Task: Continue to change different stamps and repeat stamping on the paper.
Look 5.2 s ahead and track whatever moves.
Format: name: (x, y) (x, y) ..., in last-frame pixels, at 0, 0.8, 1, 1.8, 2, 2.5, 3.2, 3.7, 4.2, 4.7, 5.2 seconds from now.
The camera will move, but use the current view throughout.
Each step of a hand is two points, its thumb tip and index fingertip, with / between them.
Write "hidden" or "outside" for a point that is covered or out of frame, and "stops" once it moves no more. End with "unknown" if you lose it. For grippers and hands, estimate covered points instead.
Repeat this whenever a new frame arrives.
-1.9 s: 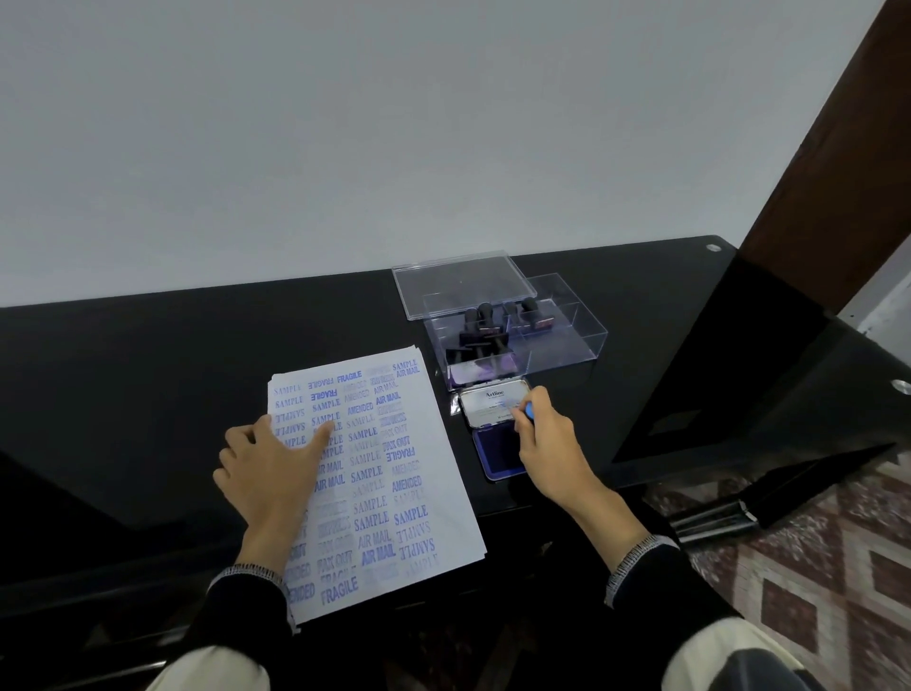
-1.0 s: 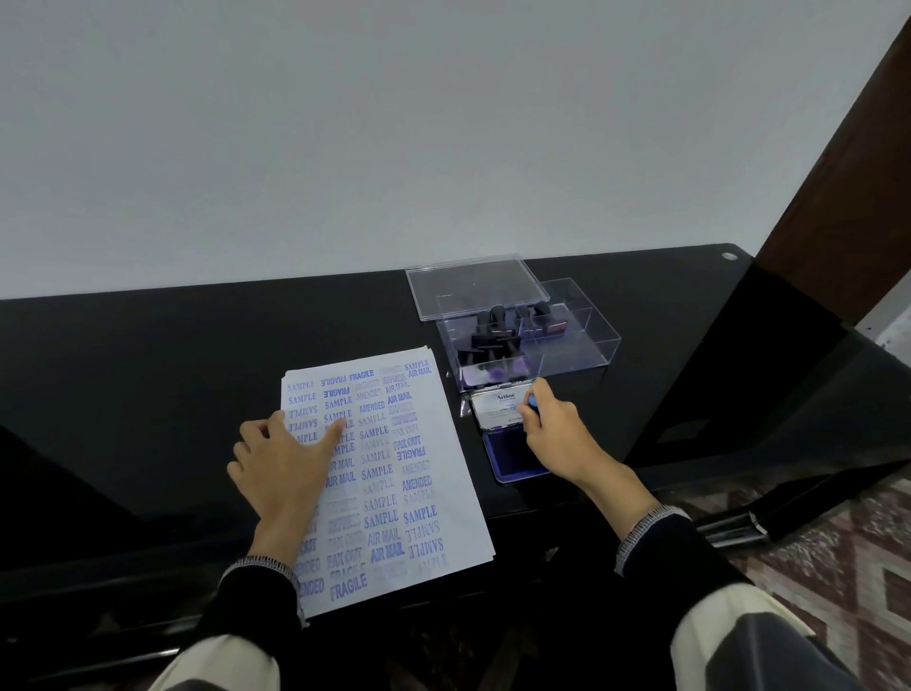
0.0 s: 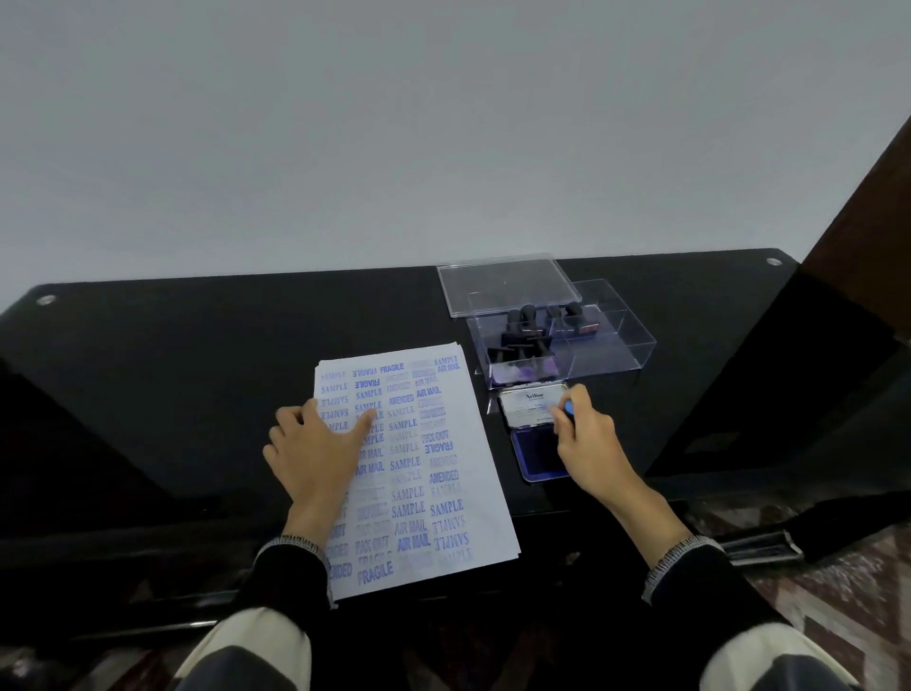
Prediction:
black rubber stamp with blue top: (567, 415) (559, 413) (494, 389) (450, 359) stops
right hand: (553, 412)/(560, 417) (547, 407)/(550, 416) (492, 378)/(485, 380) (444, 353)/(445, 344) (443, 355)/(445, 345) (442, 357)/(442, 345) (442, 356)/(450, 358) (446, 351)/(449, 350) (446, 352)/(449, 346) (444, 345)/(448, 345) (445, 347)/(444, 340)

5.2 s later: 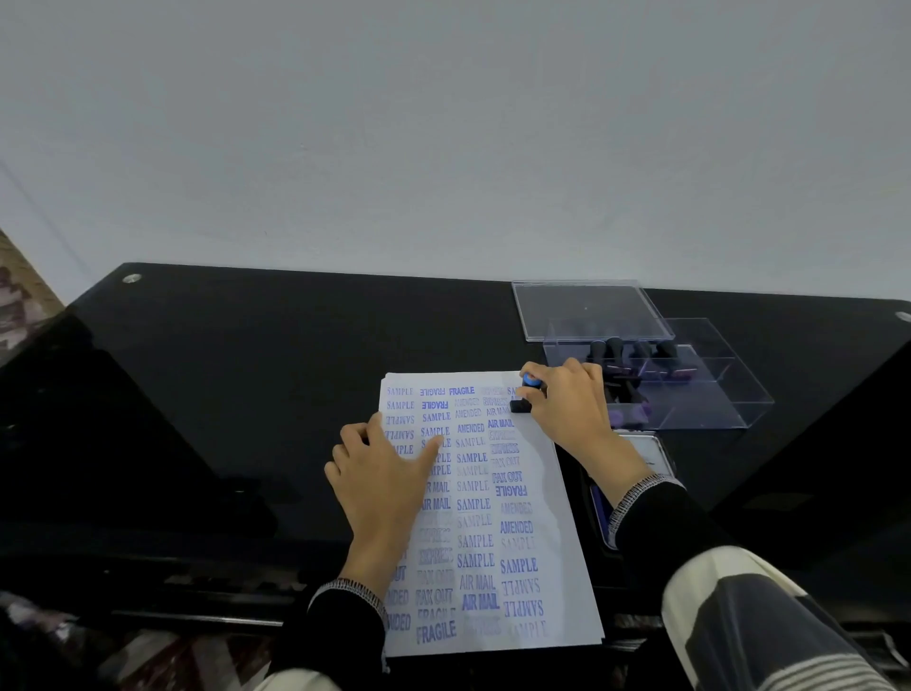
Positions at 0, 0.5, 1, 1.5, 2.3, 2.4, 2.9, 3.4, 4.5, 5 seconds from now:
left hand: (436, 433)/(375, 416) (456, 441)/(408, 396) (482, 448)/(464, 414) (524, 499)/(490, 426) (533, 460)/(505, 399) (533, 460)/(505, 401) (535, 462)/(505, 400) (534, 463)/(505, 402) (407, 429)/(374, 402) (408, 430)/(375, 401)

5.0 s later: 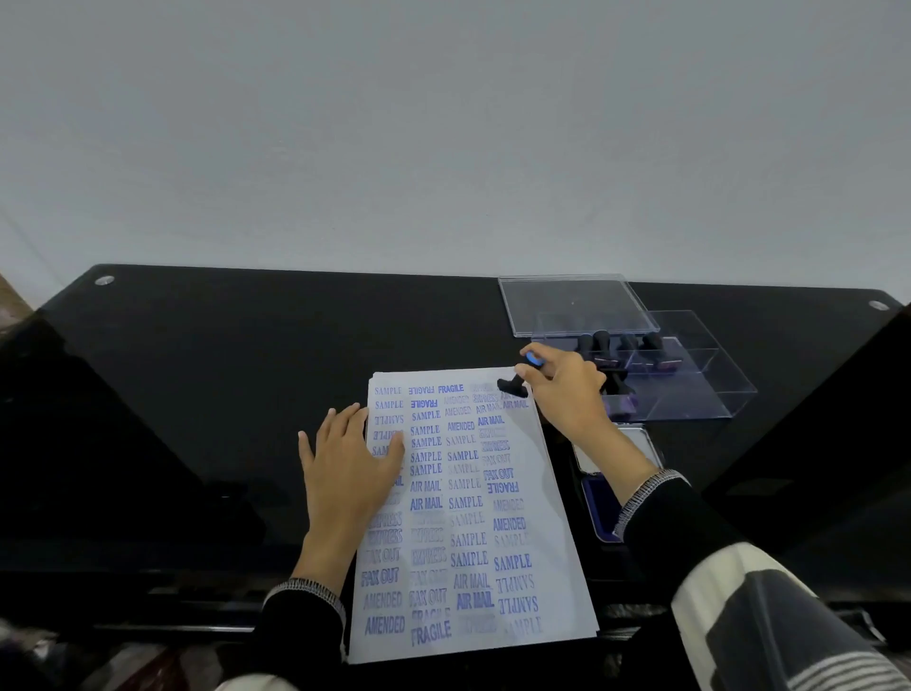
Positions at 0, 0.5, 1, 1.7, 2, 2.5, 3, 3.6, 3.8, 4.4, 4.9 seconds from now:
black rubber stamp with blue top: (522, 375) (533, 363) (612, 346) (624, 341) (585, 323) (567, 337) (562, 358) stops
black rubber stamp with blue top: (585, 346) hidden hidden hidden hidden hidden hidden hidden (577, 352) (593, 327) (598, 320)
left hand: (398, 430)/(363, 402) (397, 430)/(362, 403) (407, 427)/(402, 406) (505, 428)/(483, 397) (505, 426)/(483, 396) (505, 427)/(483, 396) (507, 428)/(485, 398) (505, 430)/(483, 399) (505, 430)/(484, 402) stops
right hand: (521, 360)/(519, 354) (536, 352)/(533, 339) (610, 344)/(618, 325) (638, 342)/(636, 326) (587, 322)/(585, 306) (559, 344)/(562, 334) (553, 340)/(550, 353) (588, 340)/(604, 328) (588, 342)/(606, 330) (589, 321)/(630, 328) (595, 317)/(610, 338)

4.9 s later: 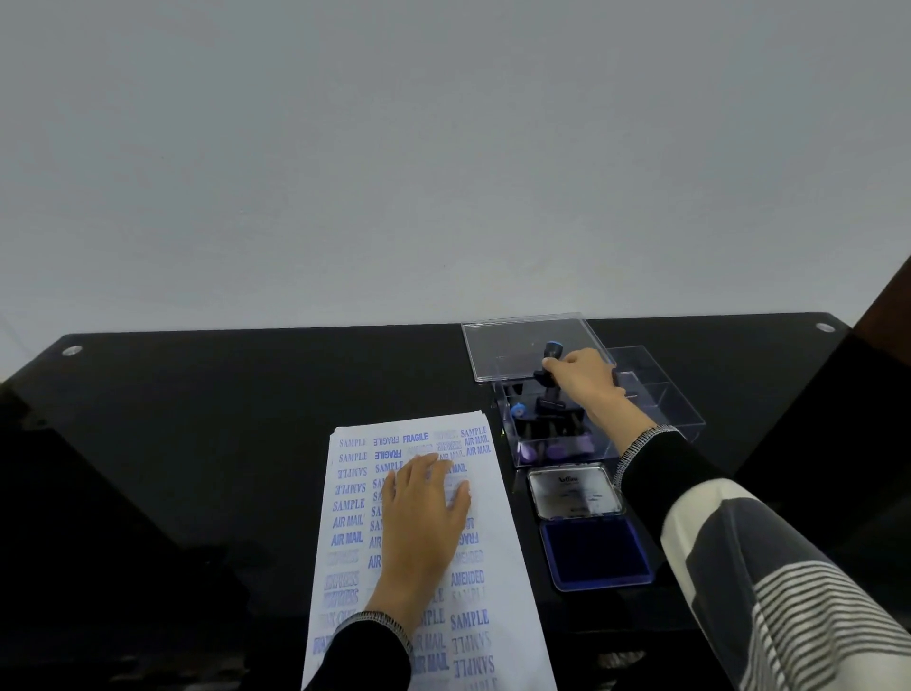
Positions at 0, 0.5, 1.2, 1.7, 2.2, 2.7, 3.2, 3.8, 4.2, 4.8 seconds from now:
black rubber stamp with blue top: (549, 362) (556, 362) (620, 506) (598, 511) (599, 513) (604, 523) (599, 515) stops
left hand: (463, 478)/(447, 455) (463, 476)/(462, 458) (570, 582)/(548, 501) (572, 583)/(548, 502) (373, 498)/(363, 469) (365, 505)/(332, 482) stops
right hand: (546, 359)/(559, 380) (553, 355)/(558, 368) (611, 492)/(603, 488) (589, 509)/(590, 502) (594, 516)/(593, 508) (599, 528)/(597, 517) (593, 515)/(592, 512) (599, 516)/(592, 504) (597, 518)/(590, 502) (593, 523)/(589, 498)

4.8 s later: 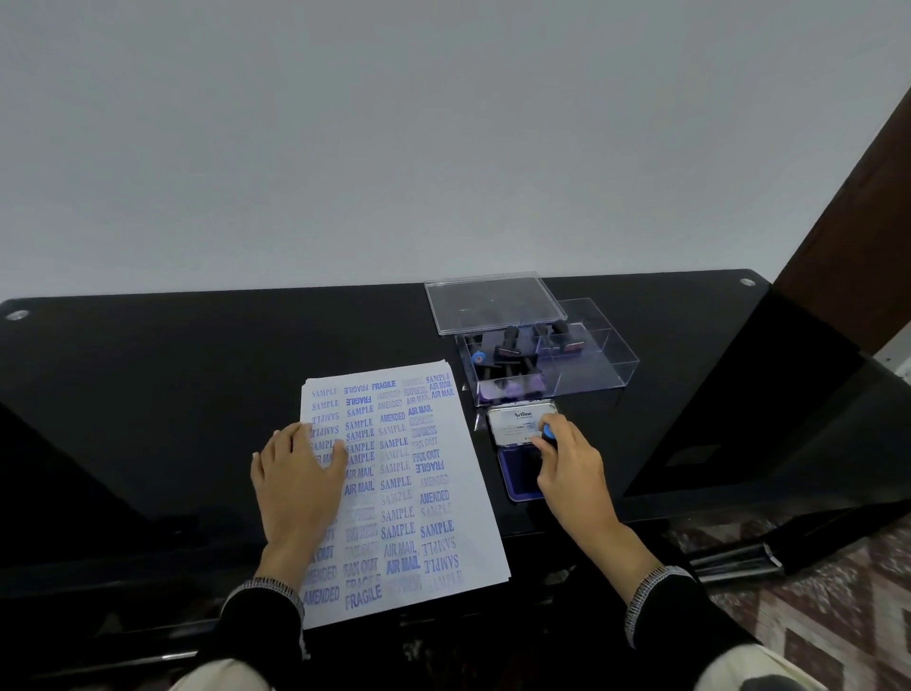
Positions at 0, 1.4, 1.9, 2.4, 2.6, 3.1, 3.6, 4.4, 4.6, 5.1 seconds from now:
black rubber stamp with blue top: (547, 437) (546, 435) (457, 390) (445, 377) (444, 381) stops
left hand: (339, 442)/(307, 428) (339, 442)/(306, 428) (341, 439)/(339, 416) (372, 419)/(378, 395) (414, 419)/(407, 394) (421, 425)/(424, 394) (421, 425)/(424, 398) (422, 426)/(424, 399) (423, 424)/(424, 398) (348, 421)/(345, 402)
right hand: (543, 446)/(539, 425) (542, 443)/(537, 428) (459, 378)/(453, 370) (440, 367)/(440, 358) stops

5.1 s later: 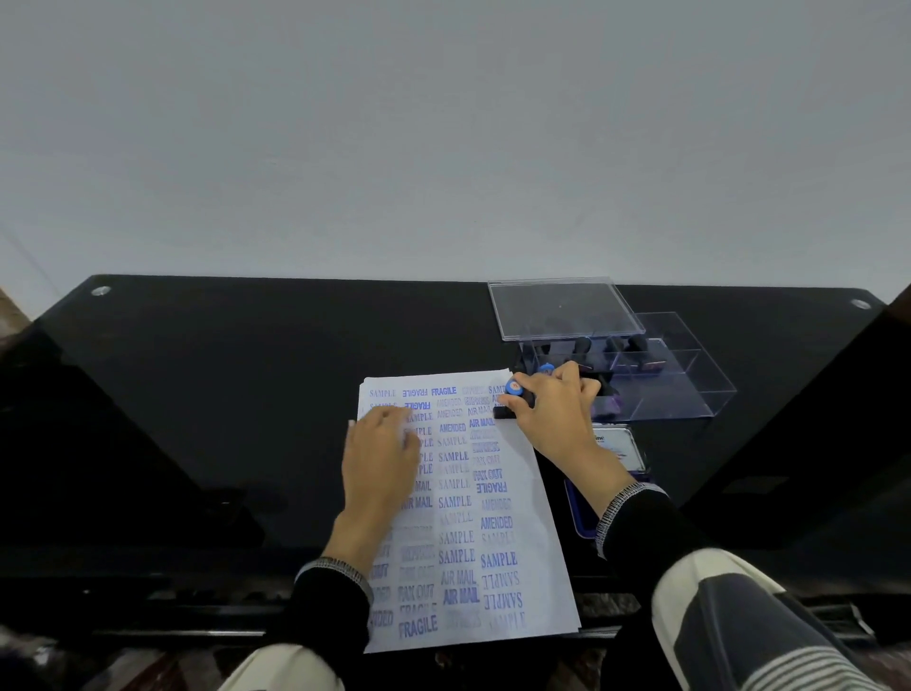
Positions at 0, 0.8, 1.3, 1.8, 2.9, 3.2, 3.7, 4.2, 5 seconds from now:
black rubber stamp with blue top: (510, 400) (511, 401) (511, 401) (510, 400) (519, 385) (563, 358) (617, 421) (651, 470) (637, 462)
left hand: (407, 428)/(404, 406) (394, 424)/(372, 401) (394, 425)/(371, 400) (395, 425)/(372, 400) (396, 425)/(373, 402) (395, 424)/(372, 402) (394, 425)/(391, 410) (583, 513)/(567, 453) (608, 538)/(581, 460)
right hand: (506, 387)/(514, 371) (508, 388)/(517, 372) (510, 387)/(517, 370) (510, 387)/(515, 372) (517, 369)/(516, 374) (561, 346)/(563, 339) (623, 413)/(620, 409) (656, 441)/(644, 465) (618, 446)/(623, 459)

